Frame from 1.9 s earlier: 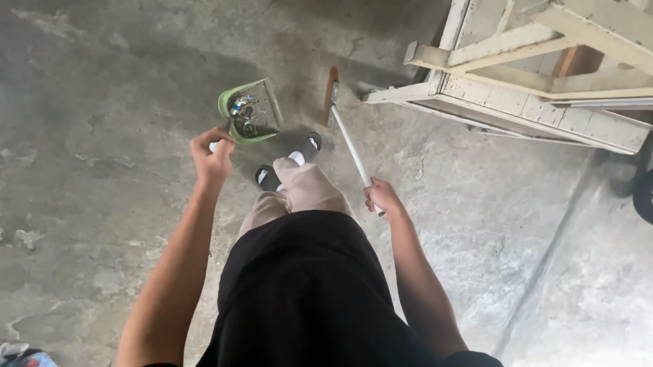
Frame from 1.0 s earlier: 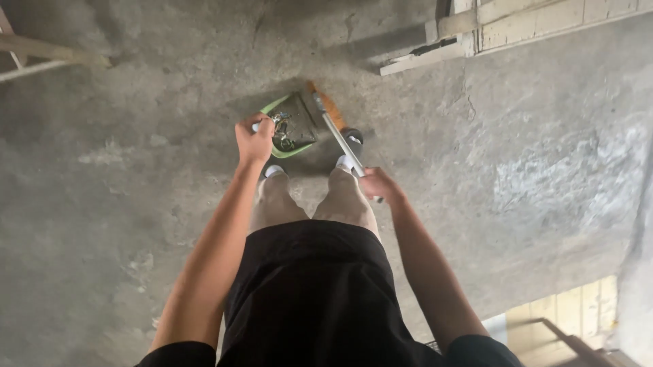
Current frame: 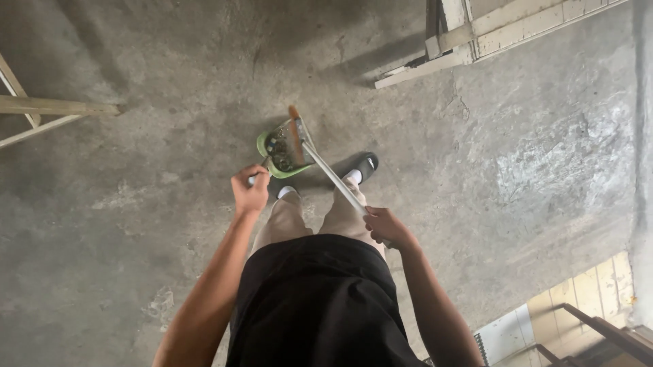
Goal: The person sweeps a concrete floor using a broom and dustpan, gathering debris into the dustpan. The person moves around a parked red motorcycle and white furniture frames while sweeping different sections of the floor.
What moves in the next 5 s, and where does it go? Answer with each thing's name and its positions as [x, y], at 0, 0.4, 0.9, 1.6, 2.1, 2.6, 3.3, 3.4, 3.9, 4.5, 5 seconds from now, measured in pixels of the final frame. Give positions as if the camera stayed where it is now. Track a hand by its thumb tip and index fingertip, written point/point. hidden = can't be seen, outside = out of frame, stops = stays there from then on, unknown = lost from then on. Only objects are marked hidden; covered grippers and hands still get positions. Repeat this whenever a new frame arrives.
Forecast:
green long-handled dustpan: [283, 151] [230, 138] [211, 143] [217, 88] outside outside outside outside outside outside outside
orange-bristled broom with white handle: [323, 166] [347, 120] [275, 154] [354, 94] [338, 26] outside outside outside outside outside outside
left hand: [262, 172]/[267, 174] [204, 184]/[209, 184] [194, 157]/[202, 159] [123, 95]/[133, 98] outside outside outside outside outside outside outside
right hand: [363, 215]/[359, 210] [367, 176]/[366, 169] [327, 197]/[325, 200] [366, 141]/[366, 148] [367, 45]/[360, 46] outside outside outside outside outside outside

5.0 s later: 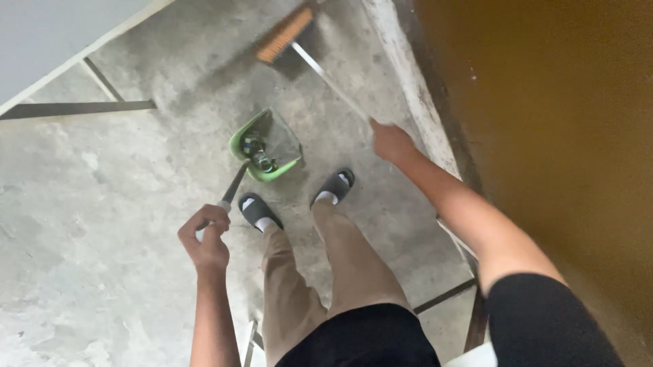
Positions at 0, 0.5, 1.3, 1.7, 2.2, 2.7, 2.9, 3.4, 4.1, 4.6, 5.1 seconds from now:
green long-handled dustpan: [264, 148] [290, 146] [421, 141] [423, 155] [414, 176] [446, 190] [455, 191] [446, 160] [426, 130] [427, 128] [421, 76]
orange-bristled broom with white handle: [319, 71] [415, 183] [408, 220] [432, 204] [401, 263] [389, 282] [386, 261] [391, 227] [405, 232] [380, 175] [406, 213]
left hand: [220, 228]/[223, 226] [205, 204]/[215, 206] [366, 169]/[365, 172] [378, 165]/[376, 168] [369, 189]/[366, 188] [429, 202]/[423, 202] [432, 213]/[427, 212] [423, 177]/[407, 177] [397, 120]/[387, 124] [406, 123]/[397, 125] [388, 94]/[379, 95]
right hand: [381, 139]/[374, 122] [462, 282]/[460, 261] [399, 301]/[404, 285] [384, 246]/[398, 238] [360, 331]/[369, 317] [347, 302]/[342, 305] [335, 291]/[333, 294] [335, 245]/[331, 245] [345, 253]/[340, 250] [332, 236]/[338, 222] [347, 235]/[342, 233]

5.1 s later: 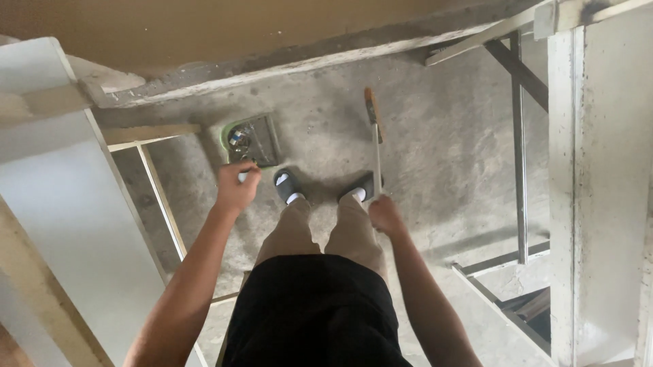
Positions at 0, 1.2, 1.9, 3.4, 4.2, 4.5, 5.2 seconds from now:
green long-handled dustpan: [251, 142] [233, 143] [317, 135] [337, 109] [306, 124] [251, 142] [214, 161]
orange-bristled broom with white handle: [375, 145] [289, 167] [447, 95] [426, 97] [395, 103] [351, 119] [337, 127]
left hand: [257, 171]/[258, 174] [240, 174]/[240, 175] [311, 147]/[315, 149] [364, 113]/[361, 113] [323, 136]/[322, 138] [283, 153]/[283, 149] [215, 180]/[219, 177]
right hand: [372, 203]/[371, 204] [321, 220]/[318, 216] [440, 139]/[445, 141] [447, 149]/[443, 145] [441, 146]/[430, 137] [366, 172]/[365, 167] [352, 179]/[354, 177]

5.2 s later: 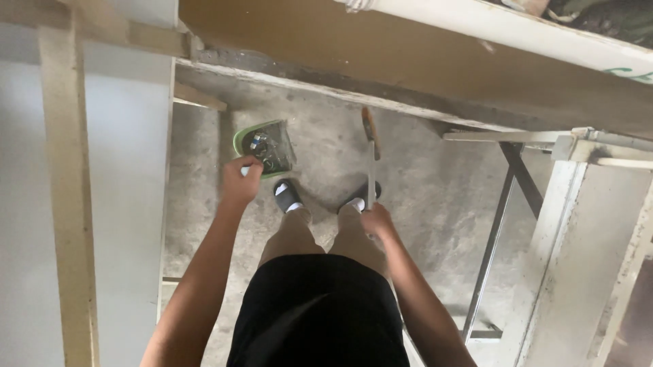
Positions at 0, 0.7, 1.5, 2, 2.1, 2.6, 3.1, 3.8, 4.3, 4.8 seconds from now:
green long-handled dustpan: [263, 149] [246, 152] [209, 165] [214, 158] [217, 160] [218, 159] [214, 166] [195, 180] [206, 181] [287, 168]
orange-bristled broom with white handle: [371, 163] [317, 171] [296, 169] [305, 163] [285, 174] [328, 159] [270, 178] [307, 170] [287, 183] [437, 175]
left hand: [257, 166]/[260, 165] [246, 173]/[248, 172] [209, 184]/[216, 185] [231, 171]/[232, 177] [230, 174]/[232, 178] [232, 173]/[234, 175] [230, 186]/[232, 186] [214, 206]/[218, 205] [202, 202]/[208, 201] [249, 204]/[258, 206]
right hand: [367, 213]/[368, 211] [353, 222]/[346, 212] [330, 218]/[327, 209] [305, 216]/[305, 208] [297, 218]/[297, 207] [354, 218]/[348, 207] [320, 225]/[312, 216] [311, 220]/[317, 215] [341, 232]/[334, 222] [441, 226]/[435, 218]

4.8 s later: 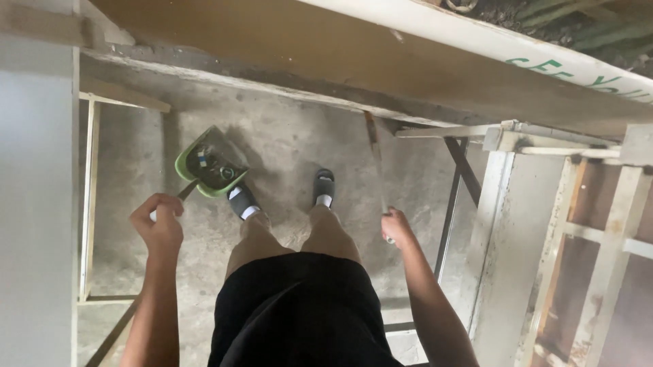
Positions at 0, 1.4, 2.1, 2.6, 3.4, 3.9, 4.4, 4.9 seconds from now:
green long-handled dustpan: [210, 164] [294, 224] outside outside [246, 296] [253, 198] [268, 201] [266, 198]
orange-bristled broom with white handle: [379, 169] [344, 187] [338, 255] [288, 266] [224, 147] [155, 77] [302, 112] [258, 105]
left hand: [166, 205]/[178, 206] [283, 242]/[290, 240] outside outside [231, 359]/[240, 352] [253, 291]/[263, 285] [249, 278]/[257, 272] [245, 266]/[256, 260]
right hand: [384, 219]/[379, 212] [399, 201]/[390, 198] [377, 254]/[376, 254] [320, 264]/[323, 267] [306, 173]/[291, 153] [220, 106]/[202, 86] [360, 136]/[350, 134] [349, 137]/[337, 123]

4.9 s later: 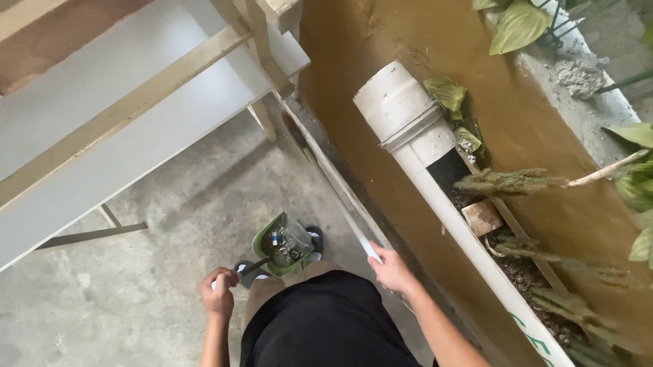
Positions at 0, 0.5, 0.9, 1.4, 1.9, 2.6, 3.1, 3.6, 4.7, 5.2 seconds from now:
green long-handled dustpan: [282, 246] [273, 249] [246, 232] [243, 234] [240, 231] [244, 221] [253, 218] [245, 220] [224, 239] [230, 239]
orange-bristled broom with white handle: [333, 190] [300, 141] [327, 172] [314, 158] [332, 190] [315, 162] [379, 266] [341, 280] [354, 328] [337, 332]
left hand: [224, 276]/[233, 280] [214, 281]/[224, 285] [221, 269]/[226, 271] [214, 268]/[221, 270] [225, 270]/[231, 270] [236, 260]/[239, 261] [240, 246]/[242, 249] [234, 276]/[234, 274] [192, 295]/[193, 295] [190, 279]/[195, 280]
right hand: [370, 259]/[369, 243] [323, 187]/[325, 168] [365, 240]/[367, 222] [351, 219]/[351, 201] [367, 259]/[368, 238] [349, 231]/[352, 213] [407, 361]/[413, 335] [331, 342]/[343, 324] outside outside

